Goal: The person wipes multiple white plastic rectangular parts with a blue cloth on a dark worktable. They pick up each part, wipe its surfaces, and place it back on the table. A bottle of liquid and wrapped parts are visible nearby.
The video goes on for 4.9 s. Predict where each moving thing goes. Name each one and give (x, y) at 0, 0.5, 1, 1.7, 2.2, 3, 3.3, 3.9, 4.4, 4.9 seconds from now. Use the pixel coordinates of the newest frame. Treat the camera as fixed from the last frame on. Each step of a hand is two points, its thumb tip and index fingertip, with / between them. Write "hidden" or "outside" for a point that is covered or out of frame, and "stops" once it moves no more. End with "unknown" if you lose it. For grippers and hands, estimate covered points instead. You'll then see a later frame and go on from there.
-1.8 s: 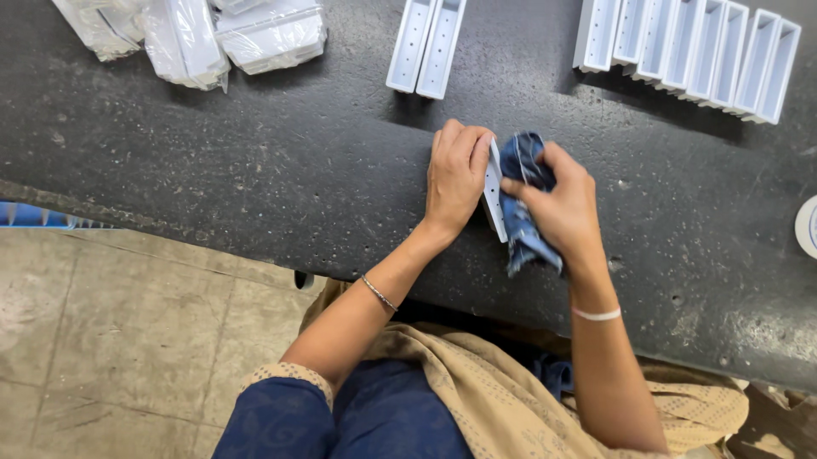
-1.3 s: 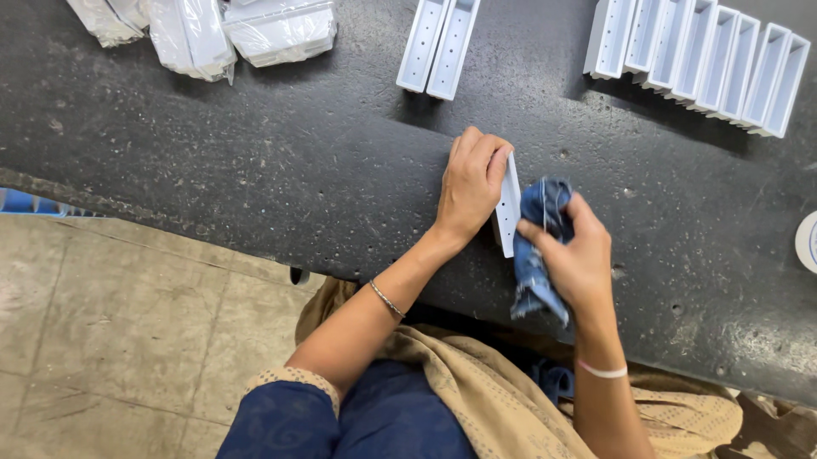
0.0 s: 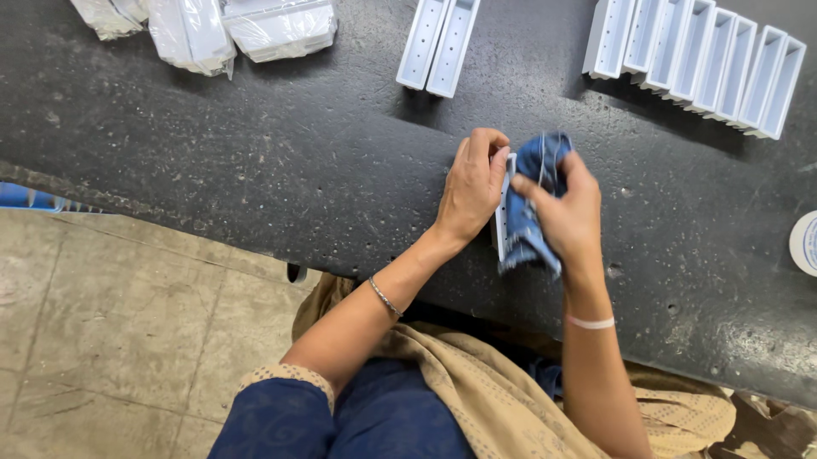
blue denim cloth: (532, 204) (539, 246) (533, 212) (532, 209) (576, 294) (589, 307) (593, 298) (608, 305) (564, 244) (523, 255)
white rectangular plastic tray: (503, 207) (510, 209) (504, 196) (504, 205) (513, 212) (513, 217) (513, 217) (513, 217) (513, 220) (511, 214)
left hand: (504, 151)/(498, 142) (503, 155)/(496, 134) (499, 148)/(492, 127) (503, 153)/(498, 131) (507, 143)/(497, 114) (580, 280)/(575, 274) (583, 273)/(573, 262) (597, 283)/(587, 272) (500, 177)/(492, 158) (519, 156)/(508, 162)
right hand: (517, 181)/(535, 161) (524, 222)/(541, 200) (517, 195)/(535, 175) (518, 185)/(536, 167) (562, 272)/(575, 252) (629, 278)/(614, 266) (622, 292)/(619, 273) (635, 287)/(625, 272) (564, 237)/(580, 224) (539, 258)/(531, 239)

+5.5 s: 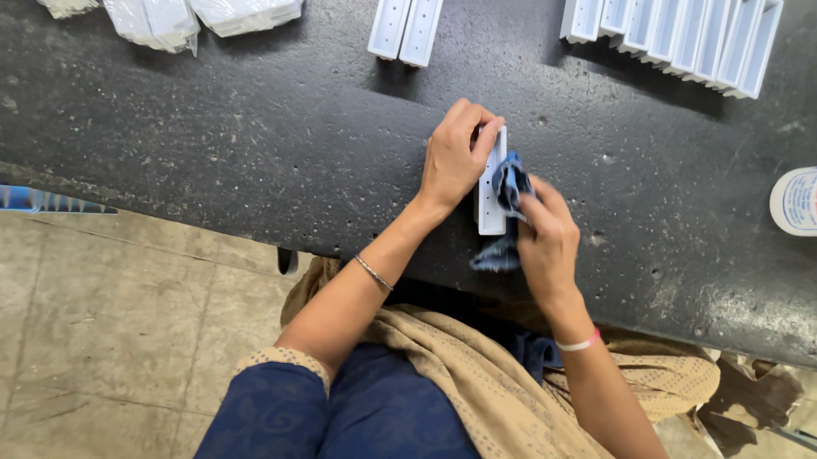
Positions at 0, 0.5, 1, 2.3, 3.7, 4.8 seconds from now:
blue denim cloth: (507, 208) (511, 200) (510, 196) (566, 242) (485, 204) (504, 157)
white rectangular plastic tray: (492, 181) (492, 181) (492, 182) (487, 181) (474, 168) (470, 165)
left hand: (499, 121)/(490, 126) (499, 120)/(489, 127) (498, 121)/(490, 126) (480, 238)/(477, 222) (466, 219)/(447, 198) (467, 212)/(447, 193)
right hand: (525, 211)/(517, 193) (526, 204)/(518, 179) (527, 195)/(520, 173) (564, 237)/(564, 219) (508, 216)/(493, 200) (519, 176)/(506, 151)

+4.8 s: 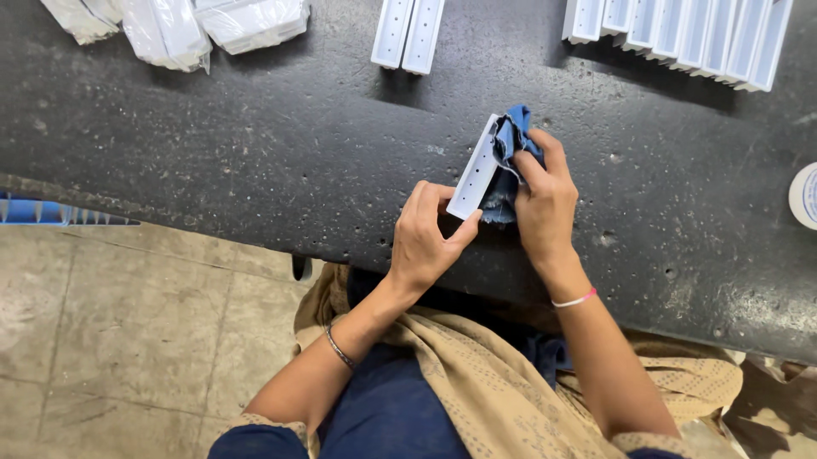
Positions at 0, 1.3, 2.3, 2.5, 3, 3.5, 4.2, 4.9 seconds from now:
blue denim cloth: (511, 159) (647, 205) (643, 195) (650, 195) (658, 195) (649, 195) (636, 197) (634, 200)
white rectangular plastic tray: (476, 168) (520, 187) (465, 12) (452, 21) stops
white rectangular plastic tray: (585, 18) (585, 18) (585, 18) (585, 18) outside (546, 153) (534, 182) (534, 182)
left hand: (475, 214)/(454, 196) (464, 229)/(452, 206) (473, 80)/(464, 64) (536, 111)/(555, 88) (563, 34)/(586, 6) (529, 205)/(527, 191) (504, 88)/(477, 10) (480, 181)/(457, 125)
right hand: (526, 178)/(512, 153) (635, 199)/(640, 185) (633, 195)/(644, 177) (639, 194)/(650, 177) (648, 193)/(655, 177) (658, 200)/(654, 175) (642, 194)/(641, 181) (639, 192)/(641, 179)

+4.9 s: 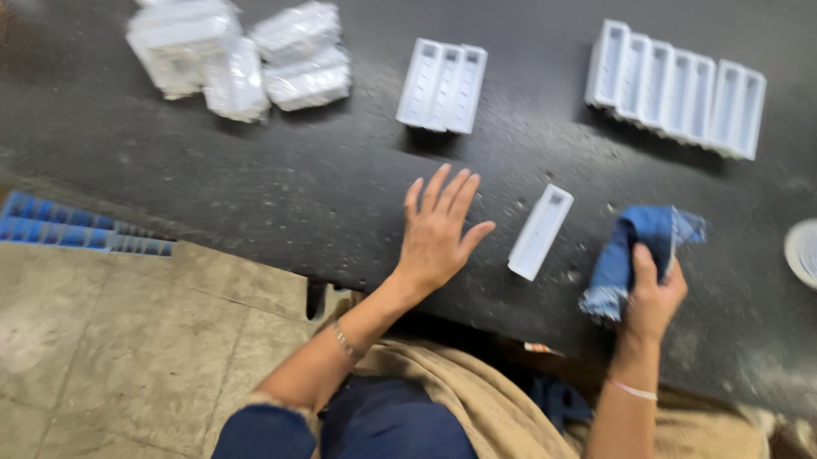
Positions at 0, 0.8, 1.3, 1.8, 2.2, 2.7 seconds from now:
blue denim cloth: (636, 252) (569, 228) (566, 236) (565, 235) (550, 252) (683, 261)
left hand: (489, 226)/(471, 177) (518, 276)/(512, 244) (518, 273)/(511, 246) stops
right hand: (640, 245)/(641, 233) (578, 236)/(575, 215) (583, 256)/(573, 226) (581, 250)/(573, 225) (568, 269)/(557, 247) (679, 265)/(684, 249)

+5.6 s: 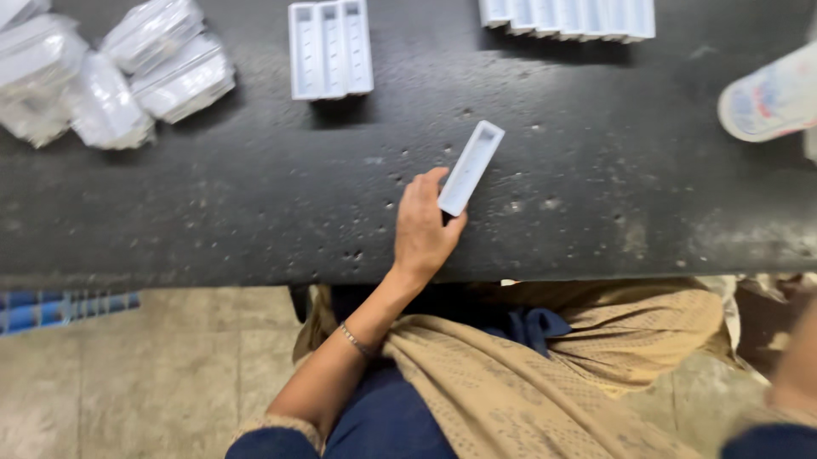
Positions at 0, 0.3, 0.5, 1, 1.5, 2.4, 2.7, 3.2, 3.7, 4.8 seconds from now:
blue denim cloth: hidden (740, 155) (518, 205) (467, 218) (478, 211) (520, 149) (512, 140) (568, 179) (524, 218) (498, 192)
white rectangular plastic tray: (471, 168) (473, 168) (473, 167) (479, 162) (478, 167) (479, 172) (478, 173) (477, 190) (464, 177) (470, 176)
left hand: (459, 207)/(442, 171) (465, 208)/(445, 177) (464, 211)/(446, 180) (459, 206)/(449, 188) (458, 210)/(447, 188) (459, 208)/(450, 189) (459, 206)/(449, 187) (443, 186)/(448, 167) (455, 157)/(445, 136) (469, 155)/(463, 126)

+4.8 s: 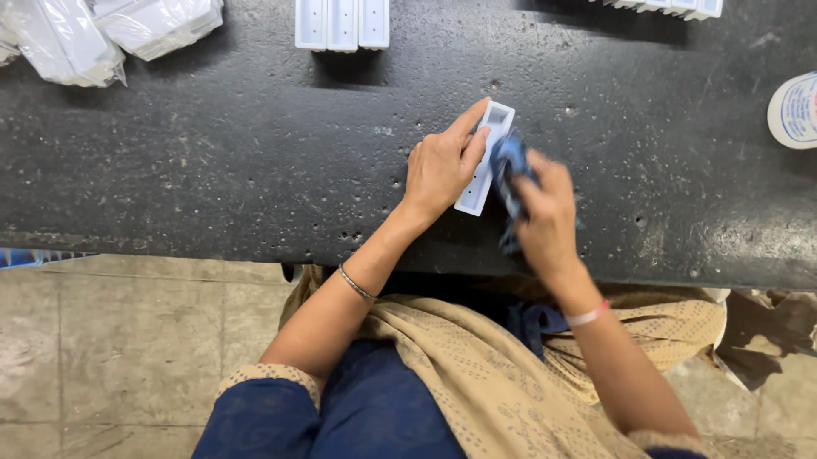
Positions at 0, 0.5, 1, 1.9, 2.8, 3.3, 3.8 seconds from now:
blue denim cloth: (512, 181) (524, 141) (533, 216) (543, 147) (667, 202) (662, 197) (655, 200)
white rectangular plastic tray: (484, 158) (483, 155) (488, 150) (497, 147) (504, 133) outside outside
left hand: (486, 135)/(482, 100) (485, 130)/(482, 96) (505, 152)/(481, 106) (504, 162)/(505, 120) (476, 165)/(517, 133) outside outside
right hand: (520, 194)/(510, 167) (523, 164)/(522, 136) (530, 225)/(530, 206) (547, 166)/(535, 136) (663, 192)/(656, 165) (659, 190)/(655, 165) (656, 191)/(646, 165)

